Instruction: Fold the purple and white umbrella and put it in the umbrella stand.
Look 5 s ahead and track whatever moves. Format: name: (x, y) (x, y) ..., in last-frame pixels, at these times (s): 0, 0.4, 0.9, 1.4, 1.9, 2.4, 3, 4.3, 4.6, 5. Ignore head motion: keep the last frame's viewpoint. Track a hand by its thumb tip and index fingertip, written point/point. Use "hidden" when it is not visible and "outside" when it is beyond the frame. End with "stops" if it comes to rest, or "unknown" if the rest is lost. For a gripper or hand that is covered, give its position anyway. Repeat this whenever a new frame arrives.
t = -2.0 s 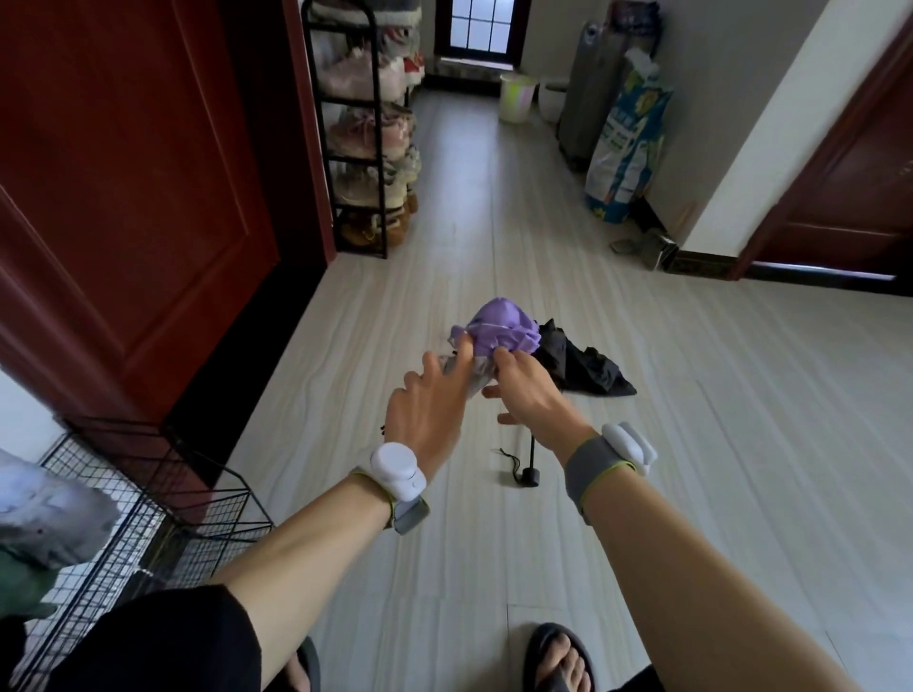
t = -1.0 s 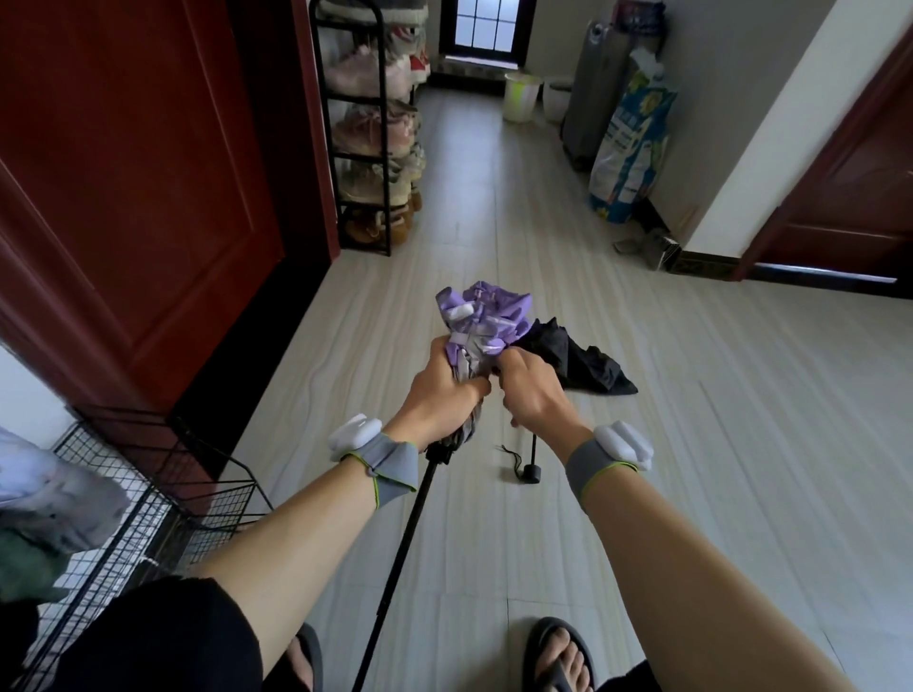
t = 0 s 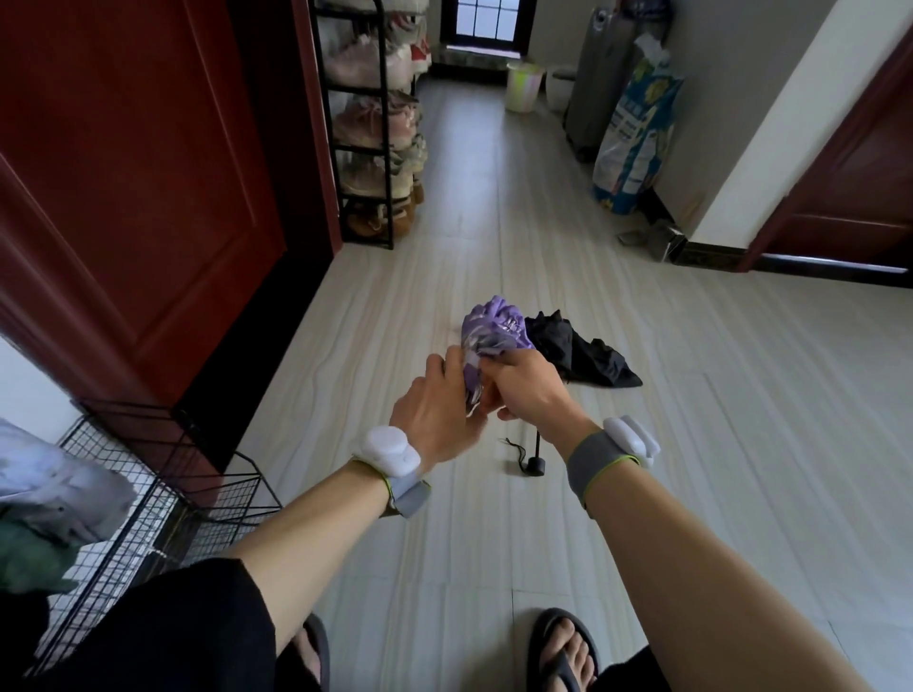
purple and white folding umbrella: (481, 360) (475, 374) (477, 363) (490, 357) (508, 354) (474, 347) (527, 390) (602, 408) (520, 383) (521, 378)
left hand: (482, 399)/(457, 363) (482, 387)/(473, 358) (460, 394)/(447, 380) (454, 403)/(461, 347) (453, 399)/(473, 349) (457, 383)/(449, 348) (489, 455)/(477, 410) (295, 347)/(311, 375) (434, 352)/(436, 375) (451, 349)/(436, 378)
right hand: (490, 366)/(480, 386) (488, 367)/(494, 389) (492, 377)/(476, 405) (501, 379)/(484, 390) (512, 372)/(509, 370) (515, 330)/(512, 346) (568, 330)/(584, 322) (664, 397)/(669, 400) (586, 349)/(597, 348) (576, 346)/(591, 346)

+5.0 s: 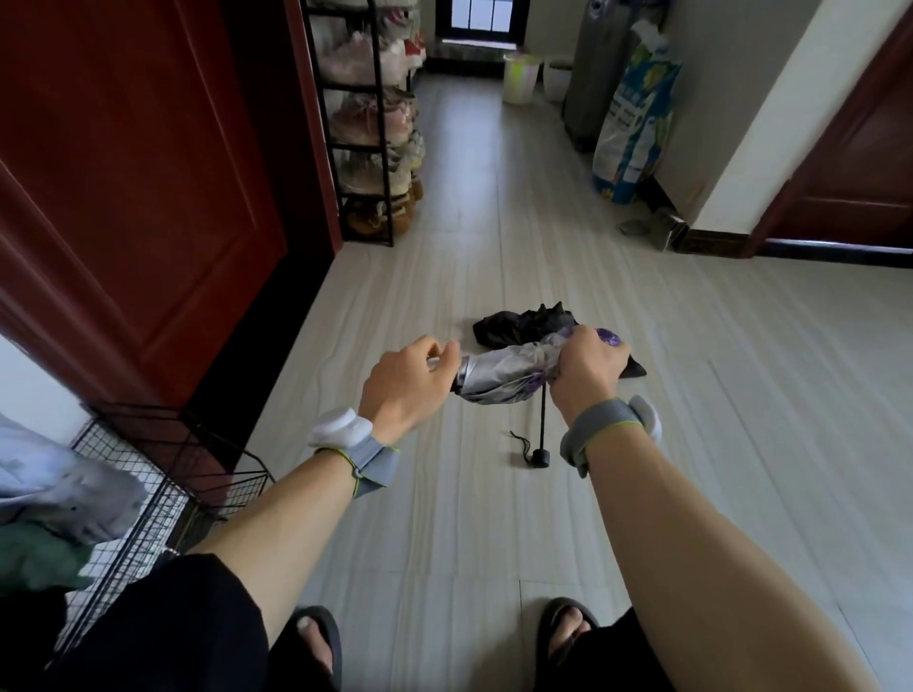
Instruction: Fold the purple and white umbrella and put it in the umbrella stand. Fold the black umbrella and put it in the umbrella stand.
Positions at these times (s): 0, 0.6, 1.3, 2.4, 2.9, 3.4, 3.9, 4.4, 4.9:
purple and white folding umbrella: (521, 368) (507, 366) (447, 352) (84, 327) (34, 394) (18, 417) (31, 409) (68, 413) (68, 413)
left hand: (450, 341)/(436, 370) (489, 421)/(462, 394) (395, 405)/(400, 393) outside outside outside outside outside (339, 378)/(343, 368)
right hand: (575, 335)/(589, 335) (537, 304)/(551, 302) (465, 296)/(475, 304) (85, 366)/(116, 356) (47, 427)/(98, 397) (71, 439)/(76, 417) (68, 442)/(91, 416) (106, 442)/(113, 391) (383, 420)/(399, 392)

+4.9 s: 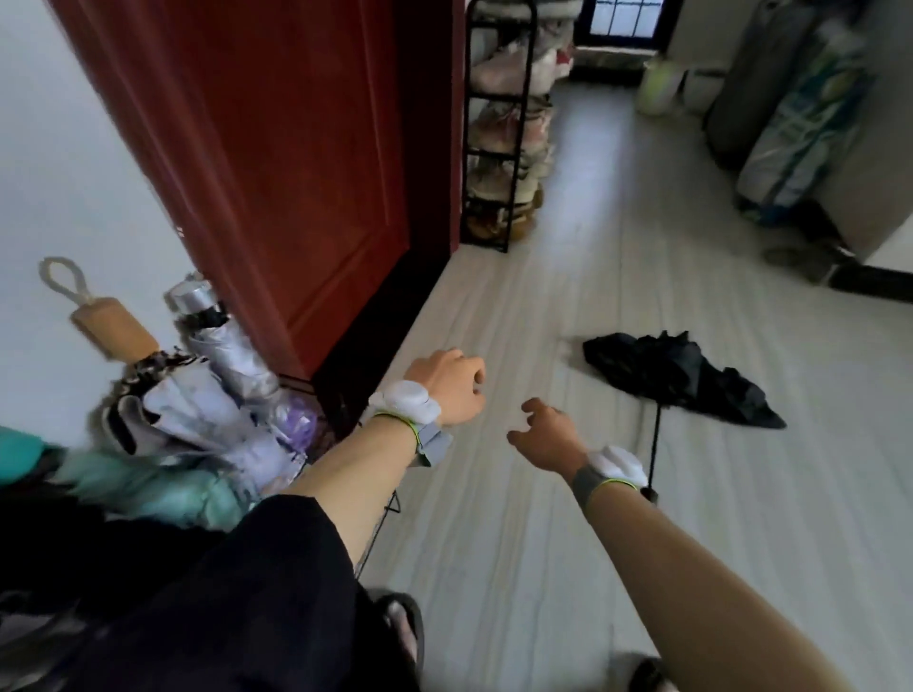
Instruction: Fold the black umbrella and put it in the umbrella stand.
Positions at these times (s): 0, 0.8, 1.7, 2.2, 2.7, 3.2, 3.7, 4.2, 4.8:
black folding umbrella: (671, 374) (659, 370) (590, 315) (589, 272) (681, 341) (593, 356) (635, 383) (632, 347) (647, 367)
left hand: (479, 386)/(482, 376) (552, 521)/(546, 480) (590, 393)/(566, 396) (600, 368)/(594, 360) (608, 432)/(609, 420) (550, 391)/(563, 394) (554, 383)/(570, 392) (553, 369)/(569, 377) (563, 408)/(582, 389)
right hand: (508, 433)/(523, 407) (629, 479)/(650, 485) (610, 495)/(612, 494) (665, 378)/(676, 388) (695, 335)/(697, 339) (721, 409)/(709, 422) (711, 445)/(711, 455) (708, 428)/(706, 440) (704, 360)/(704, 361)

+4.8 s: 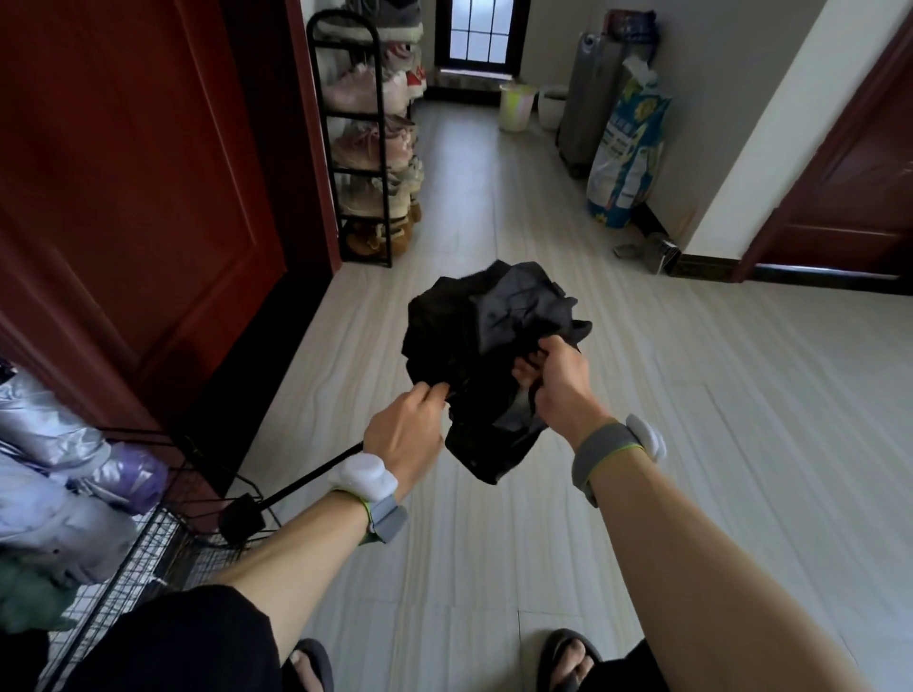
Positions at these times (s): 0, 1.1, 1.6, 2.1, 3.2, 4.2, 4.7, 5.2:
black folding umbrella: (488, 360) (479, 298) (498, 336) (487, 369) (456, 389) (457, 405) (452, 399) (469, 389)
left hand: (424, 411)/(441, 389) (475, 398)/(477, 417) (476, 410)/(468, 416) (509, 412)/(442, 318) (440, 349)/(346, 322) (448, 353)/(435, 354) (416, 331)/(414, 337) (451, 346)/(442, 351)
right hand: (540, 346)/(538, 347) (536, 359)/(549, 367) (533, 350)/(529, 356) (515, 361)/(499, 358) (466, 354)/(467, 352) (455, 371)/(451, 366) (458, 389)/(463, 375) (477, 371)/(472, 369)

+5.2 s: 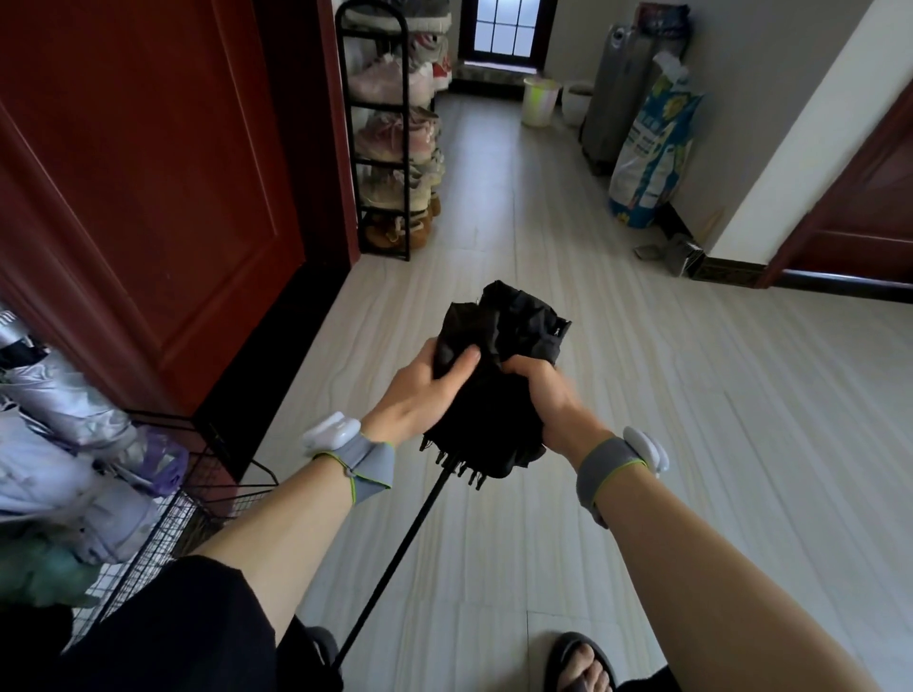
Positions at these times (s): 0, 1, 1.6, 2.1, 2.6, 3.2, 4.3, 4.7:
black folding umbrella: (491, 388) (491, 402) (472, 432) (481, 372) (465, 352) (515, 389) (516, 373) (488, 379)
left hand: (476, 344)/(465, 348) (478, 371)/(455, 357) (488, 366)/(469, 376) (495, 418)/(494, 394) (462, 387)/(434, 358) (529, 414)/(482, 357) (498, 412)/(482, 375) (497, 412)/(492, 393)
right hand: (500, 370)/(495, 368) (493, 397)/(492, 385) (443, 421)/(451, 402) (469, 364)/(479, 383) (511, 351)/(513, 375) (524, 360)/(537, 377) (510, 339)/(521, 357) (491, 333)/(492, 361)

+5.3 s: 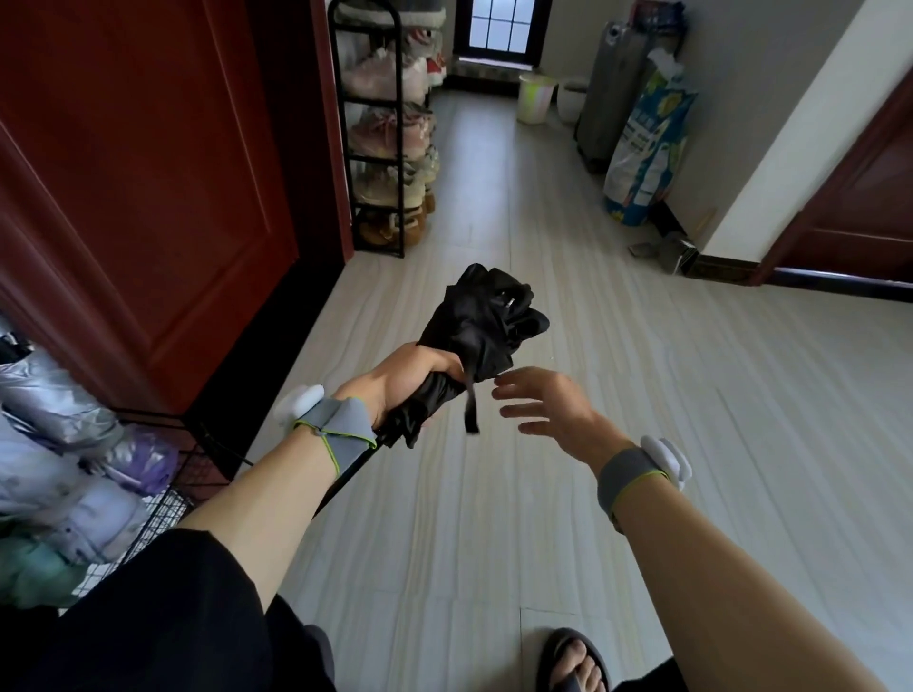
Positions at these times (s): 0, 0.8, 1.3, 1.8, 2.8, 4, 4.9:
black folding umbrella: (459, 350) (469, 346) (513, 376) (477, 373) (489, 360) (480, 348) (457, 322)
left hand: (462, 381)/(449, 384) (456, 388)/(439, 333) (479, 398)/(508, 365) (486, 407)/(462, 380) (481, 389)/(460, 367) (495, 382)/(456, 308) (457, 327)/(457, 309)
right hand: (514, 380)/(496, 385) (492, 349)/(490, 372) (506, 341)/(519, 376) (477, 340)/(486, 368) (496, 333)/(504, 380) (516, 374)/(495, 388) (514, 379)/(504, 390)

